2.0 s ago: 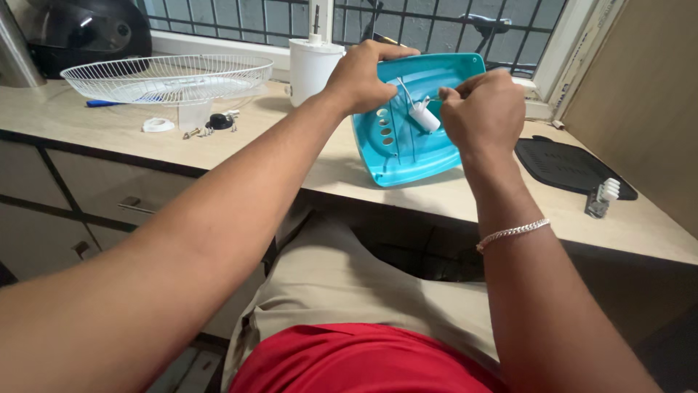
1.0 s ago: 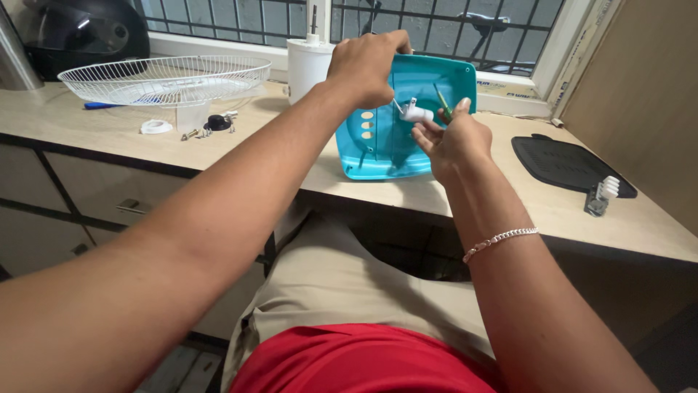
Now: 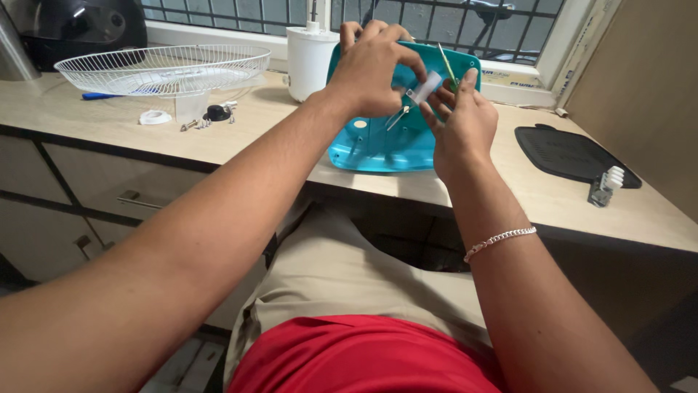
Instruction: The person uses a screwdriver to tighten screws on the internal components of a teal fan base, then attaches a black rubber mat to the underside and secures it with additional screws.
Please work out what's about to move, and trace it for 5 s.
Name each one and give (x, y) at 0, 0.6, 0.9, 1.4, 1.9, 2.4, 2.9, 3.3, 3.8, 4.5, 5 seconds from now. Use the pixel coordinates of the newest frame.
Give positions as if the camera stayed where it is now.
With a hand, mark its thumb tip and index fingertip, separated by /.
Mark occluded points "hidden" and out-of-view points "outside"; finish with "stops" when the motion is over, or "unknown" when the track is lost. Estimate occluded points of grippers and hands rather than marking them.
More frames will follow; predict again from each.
green-handled screwdriver: (452, 74) (447, 89) (452, 88) (444, 91) (438, 87) (441, 90) (434, 90) (432, 87) (437, 81) (441, 86) (433, 90)
white cylindrical capacitor: (426, 87) (421, 100) (418, 103) (417, 106) (415, 106) (419, 106) (412, 111) (409, 107) (411, 110) stops
right hand: (474, 73)/(443, 83) (456, 80)/(446, 97) (445, 86)/(453, 82) (432, 89)/(440, 82) (427, 78)/(442, 80) (431, 77)/(452, 81) (424, 92)/(436, 89) (423, 81)/(439, 95) (420, 72)/(428, 80) (426, 74)/(437, 77) (421, 87)/(430, 81)

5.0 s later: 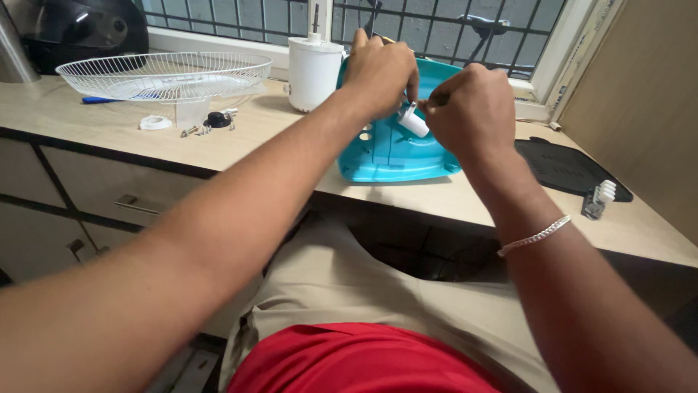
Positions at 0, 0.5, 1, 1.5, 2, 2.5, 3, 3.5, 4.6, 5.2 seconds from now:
teal plastic fan base: (406, 119) (402, 117) (400, 117) (400, 118) (403, 128) (407, 131) stops
green-handled screwdriver: (432, 103) (431, 104) (428, 97) (431, 102) (437, 110) (448, 110) (449, 112) (446, 108) (443, 108) (441, 111)
white cylindrical capacitor: (413, 123) (412, 122) (409, 122) (414, 125) (417, 132) (423, 133) stops
left hand: (395, 98)/(406, 102) (396, 131)/(406, 104) (388, 133)/(409, 104) (389, 133)/(405, 103) (386, 134)/(414, 102) (393, 140)/(416, 110) (398, 150)/(414, 113) (397, 145)/(410, 114) (399, 143)/(413, 114) (401, 140)/(415, 113)
right hand: (421, 100)/(429, 94) (428, 101)/(436, 105) (428, 94)/(437, 101) (423, 107)/(429, 100) (449, 121)/(444, 110) (446, 115)/(443, 104) (446, 118)/(442, 109) (436, 112)/(442, 114) (435, 111)/(443, 113) (444, 116)/(446, 112)

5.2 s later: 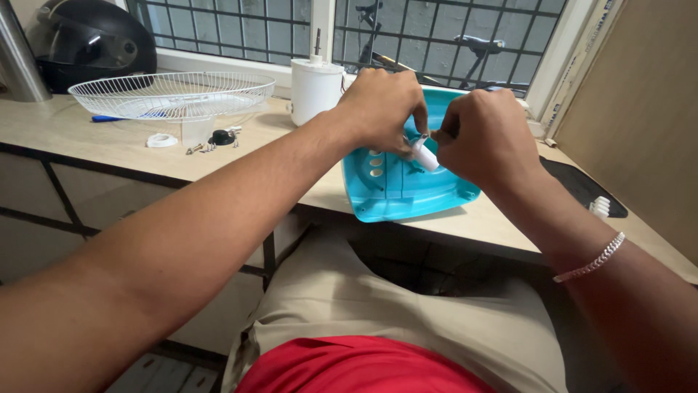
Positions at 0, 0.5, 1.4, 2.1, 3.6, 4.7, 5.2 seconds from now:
teal plastic fan base: (411, 153) (411, 153) (413, 154) (412, 153) (419, 145) stops
green-handled screwdriver: (441, 132) (444, 135) (444, 132) (442, 133) (601, 190) (584, 201) (578, 189)
black switch block with white buttons: (599, 209) (599, 209) (599, 209) (599, 209) hidden (594, 207) (559, 184)
left hand: (403, 159)/(416, 133) (403, 157)/(416, 133) (401, 159)/(415, 135) (399, 156)/(413, 133) (382, 177)/(348, 122) (338, 123)/(361, 140) (342, 126)/(365, 145)
right hand: (443, 136)/(445, 133) (429, 155)/(451, 129) (436, 137)/(456, 141) (438, 131)/(447, 145) (572, 200)/(593, 200) (569, 214)/(612, 208) (550, 189)/(575, 174)

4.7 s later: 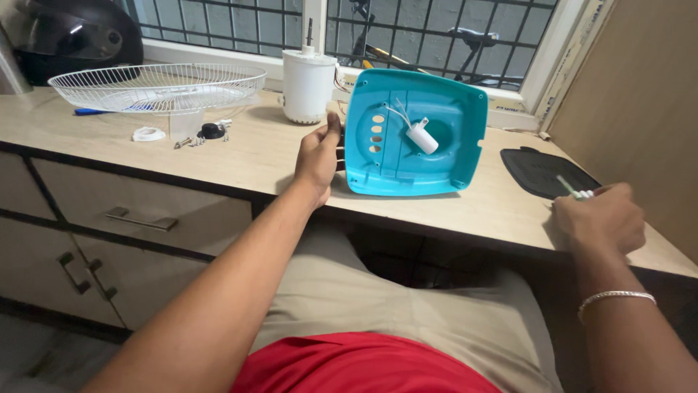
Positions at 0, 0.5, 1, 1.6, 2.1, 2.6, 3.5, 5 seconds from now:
green-handled screwdriver: (574, 192) (569, 180) (442, 177) (408, 139) (409, 147) (434, 144) (410, 151) (400, 155)
black switch block with white buttons: (583, 198) (551, 175) (429, 170) (386, 134) (380, 140) (425, 124) (390, 140) (379, 137)
left hand: (332, 114)/(355, 132) (336, 118)/(359, 136) (346, 120)/(363, 138) (366, 134)/(370, 139) (371, 136)/(372, 140) (371, 136)/(371, 140) (376, 146)/(375, 145) (379, 149)/(373, 141)
right hand: (559, 205)/(600, 199) (541, 180)/(566, 165) (423, 185)/(438, 172) (396, 144)/(402, 131) (392, 147)/(387, 157) (417, 137)/(416, 142) (387, 157)/(390, 161) (383, 152)/(388, 166)

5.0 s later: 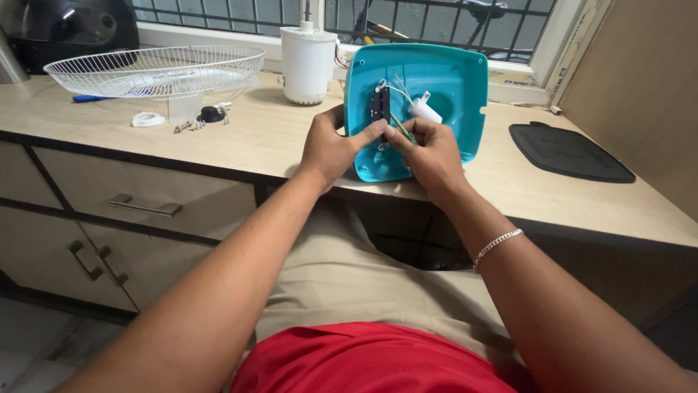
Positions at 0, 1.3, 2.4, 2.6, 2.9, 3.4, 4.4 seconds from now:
right hand: (386, 129)/(392, 144) (386, 132)/(385, 133) (388, 135)/(388, 128) (390, 134)/(390, 129) (390, 135)/(391, 132) (394, 135)/(392, 135) (378, 150)/(388, 143)

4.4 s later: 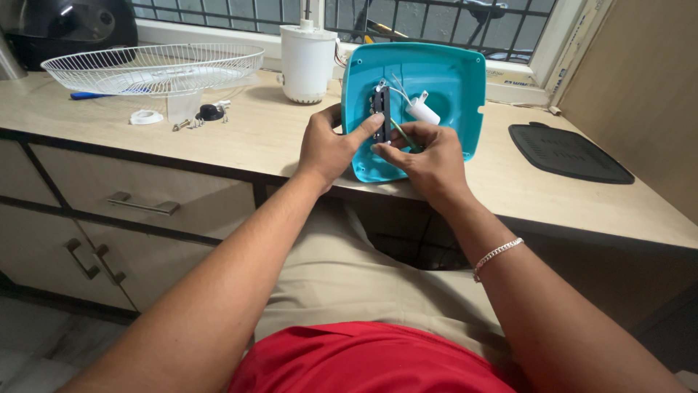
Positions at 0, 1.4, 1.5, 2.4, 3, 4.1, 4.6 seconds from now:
teal plastic fan base: (412, 111) (411, 112) (412, 112) (409, 111) (403, 107) (398, 103) (398, 103)
green-handled screwdriver: (404, 135) (403, 137) (403, 137) (405, 133) (407, 128) (413, 115) (391, 108)
left hand: (379, 118)/(371, 117) (376, 117)/(369, 118) (375, 118)/(368, 118) (385, 125)/(368, 112) (385, 122)/(369, 122) (343, 91)/(333, 113) (275, 119)/(270, 118)
right hand: (377, 150)/(388, 143) (377, 154)/(388, 147) (378, 154)/(389, 147) (386, 140)/(390, 133) (368, 159)/(391, 126) (410, 117)/(406, 122) (373, 104)/(371, 122)

